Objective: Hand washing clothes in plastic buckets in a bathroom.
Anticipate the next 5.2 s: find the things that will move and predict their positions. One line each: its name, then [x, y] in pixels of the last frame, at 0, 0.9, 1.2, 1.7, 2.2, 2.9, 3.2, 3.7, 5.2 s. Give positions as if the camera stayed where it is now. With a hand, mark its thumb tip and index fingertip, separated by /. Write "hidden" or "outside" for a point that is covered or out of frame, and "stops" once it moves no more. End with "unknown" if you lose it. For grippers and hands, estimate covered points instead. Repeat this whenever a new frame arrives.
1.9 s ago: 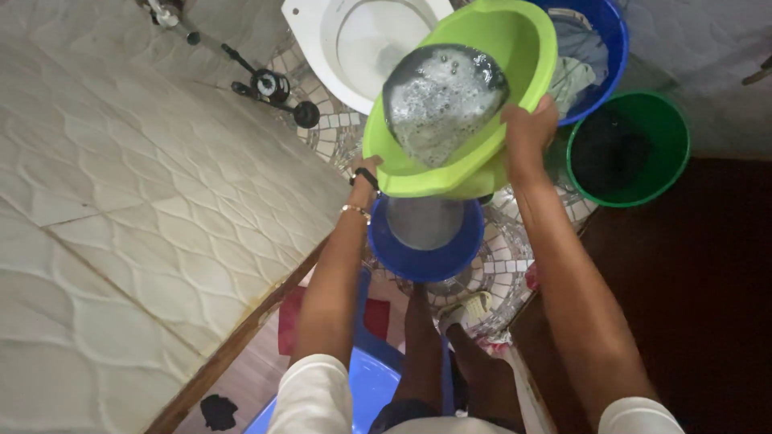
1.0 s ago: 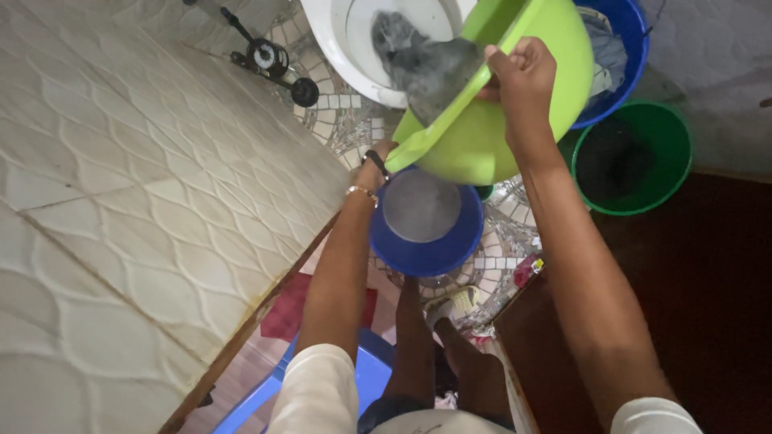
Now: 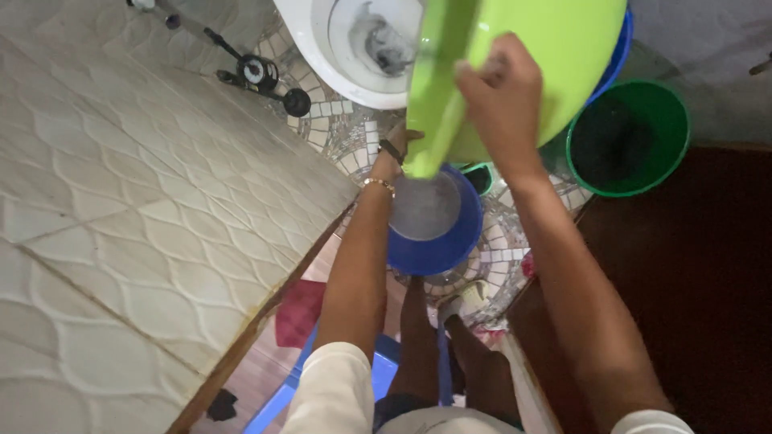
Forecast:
lime green plastic basin: [513, 72] [603, 240] [602, 240] [583, 226] [577, 216] [584, 202] [554, 262] stops
blue bucket with wire handle: [429, 219] [429, 219] [429, 219] [429, 219] [429, 219] [429, 219] [429, 219] [458, 172] [683, 143]
left hand: [424, 132]/[428, 123] [451, 213]/[451, 202] [467, 214]/[461, 205] [457, 220]/[446, 208] [478, 220]/[470, 214] [481, 225]/[472, 222] [429, 183]/[431, 172] [372, 155]/[362, 139] [502, 139]/[502, 134]
right hand: [463, 68]/[483, 73] [556, 325]/[560, 319] [523, 321]/[526, 319] [518, 302]/[508, 306] [493, 302]/[498, 302] [484, 282]/[495, 288] [466, 251]/[466, 253] [466, 223]/[472, 222] [507, 189]/[510, 180]

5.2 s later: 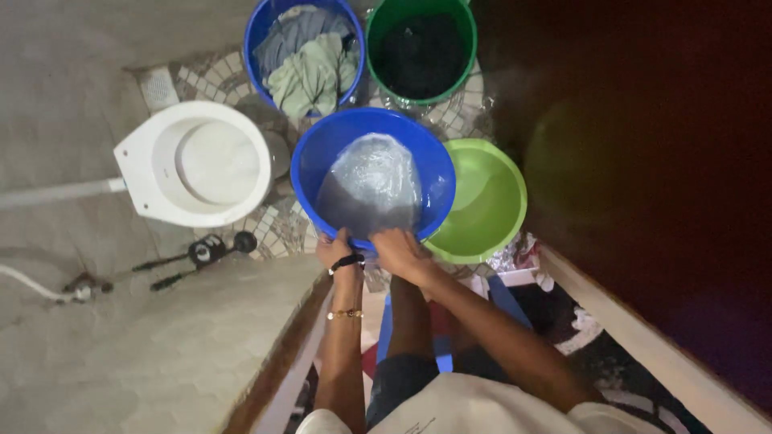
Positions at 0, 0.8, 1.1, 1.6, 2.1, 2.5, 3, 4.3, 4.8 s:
blue bucket with wire handle: [373, 178] [372, 219] [367, 219] [367, 218] [370, 227] [371, 225] [379, 204] [363, 221] [363, 238]
left hand: [346, 234]/[341, 233] [363, 205]/[350, 211] [362, 202]/[349, 209] [368, 200]/[355, 206] [376, 196]/[363, 203] [376, 194]/[363, 200] [377, 212]/[362, 217] [383, 239]/[372, 244] [398, 251]/[384, 251]
right hand: [380, 259]/[378, 249] [387, 226]/[384, 222] [388, 222]/[385, 213] [393, 221]/[387, 216] [401, 218]/[395, 215] [401, 216]/[396, 213] [397, 227]/[394, 220] [389, 267]/[385, 265] [398, 276]/[398, 279]

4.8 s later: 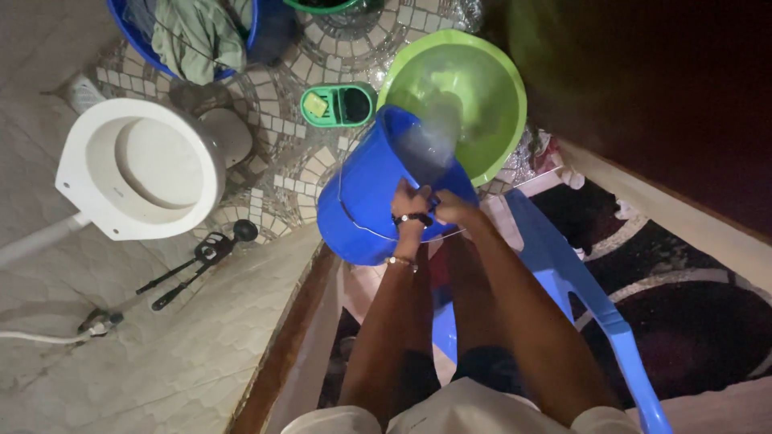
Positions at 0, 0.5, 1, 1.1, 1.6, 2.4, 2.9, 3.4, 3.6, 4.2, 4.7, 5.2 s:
lime green plastic basin: [454, 106] [454, 106] [454, 106] [454, 106] [454, 106] [454, 106] [454, 106] [513, 51] [523, 46] [497, 21] [490, 46] [480, 60]
blue bucket with wire handle: [392, 186] [410, 195] [417, 199] [418, 201] [415, 203] [359, 172] [348, 184] [331, 148] stops
left hand: [428, 189]/[413, 192] [456, 177]/[440, 182] [465, 168]/[452, 171] [464, 167]/[452, 170] [465, 166]/[452, 170] [363, 233]/[361, 235] [364, 234]/[356, 249] [380, 119]/[345, 120] [480, 42]/[474, 14] [484, 88]/[481, 82] [489, 62]/[480, 46] [480, 52]/[476, 38]
right hand: [429, 211]/[429, 215] [449, 206]/[455, 209] [463, 198]/[467, 200] [465, 196]/[470, 200] [468, 194]/[469, 196] [410, 230]/[399, 222] [420, 168]/[410, 159] [448, 119]/[444, 111] [451, 114]/[448, 105] [460, 108]/[459, 92] [458, 134]/[459, 122] [474, 152]/[469, 142]

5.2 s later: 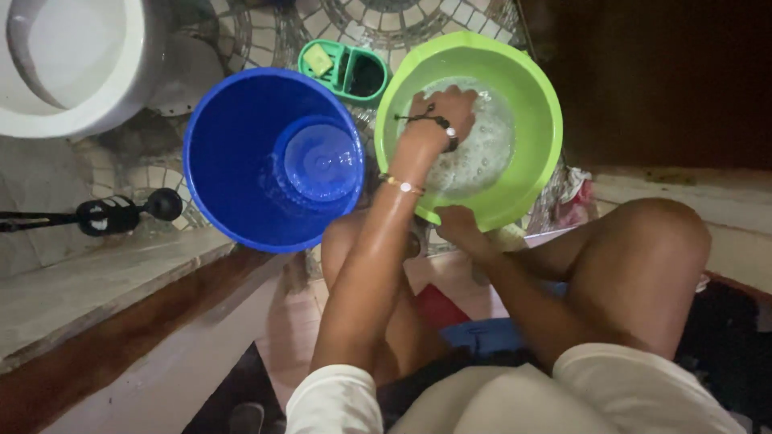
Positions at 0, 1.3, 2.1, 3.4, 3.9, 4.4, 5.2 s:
black sock: [365, 75] [371, 56] [445, 61] [575, 47] [530, 40] [546, 50] [536, 73]
black sock: hidden hidden [432, 39] [499, 49] [483, 93] [465, 113] [455, 132]
left hand: [470, 117]/[469, 104] [372, 68]/[362, 64] [417, 19]/[434, 29] [519, 41]/[514, 33] [495, 36]/[488, 44] [496, 44]/[487, 38] [496, 72]/[485, 63]
right hand: [441, 229]/[439, 217] [390, 102]/[391, 97] [468, 66]/[465, 50] [568, 7]/[575, 4] [510, 58]/[517, 63] [565, 31]/[552, 12] [545, 52]/[535, 37]

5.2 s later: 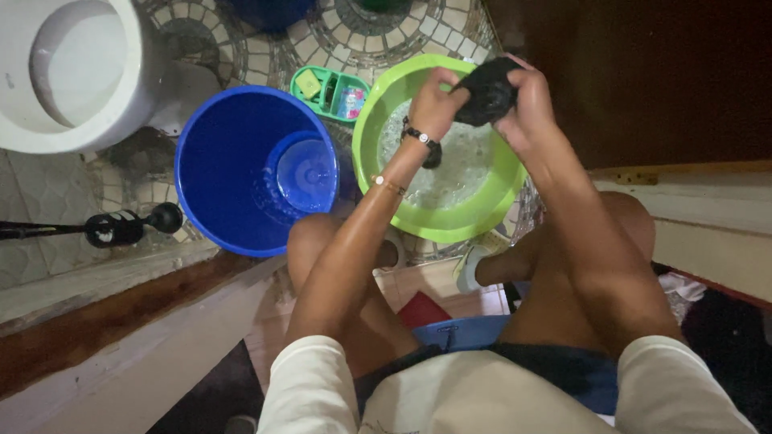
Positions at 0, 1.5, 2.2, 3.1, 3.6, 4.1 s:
black sock: [487, 92] [501, 78] [485, 120] [440, 159] stops
black sock: [431, 151] [468, 143] [416, 104] [468, 63] [457, 59] [487, 63]
left hand: [467, 96]/[458, 87] [471, 67]/[480, 82] [400, 39]/[410, 52] [459, 57]/[457, 76] [438, 60]/[448, 56] [437, 66]/[422, 53]
right hand: [508, 77]/[498, 64] [505, 52]/[499, 48] [488, 106]/[499, 96] [478, 72]/[486, 71] [491, 53]/[474, 73] [498, 67]/[512, 38]

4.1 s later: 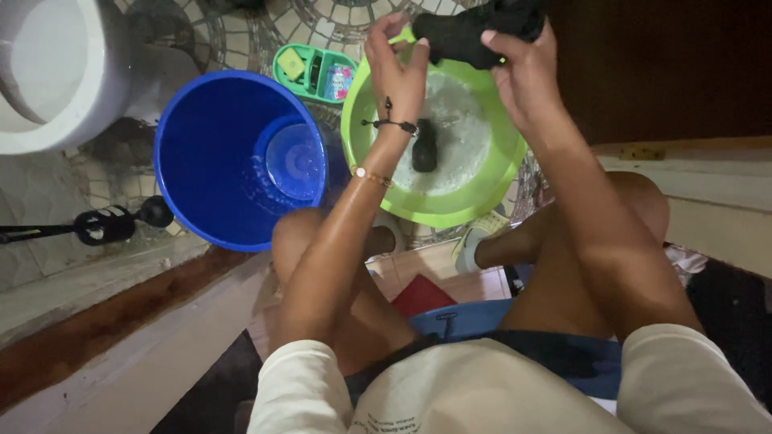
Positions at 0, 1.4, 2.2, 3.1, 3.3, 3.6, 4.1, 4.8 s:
black sock: [476, 34] [454, 58] [450, 82] [442, 28] [452, 34] [443, 95] [405, 126] [405, 126]
red and pink patterned sock: hidden hidden hidden hidden hidden hidden [539, 172] [513, 179]
left hand: [423, 39]/[406, 26] [423, 55]/[411, 46] [419, 59]/[430, 27] [407, 8]/outside [416, 6]/[398, 31] [439, 90]/[424, 78] [494, 155]/[499, 152] [517, 148]/[530, 139]
right hand: [488, 38]/[503, 4] [487, 48]/[479, 18] [453, 61]/[446, 32] unknown

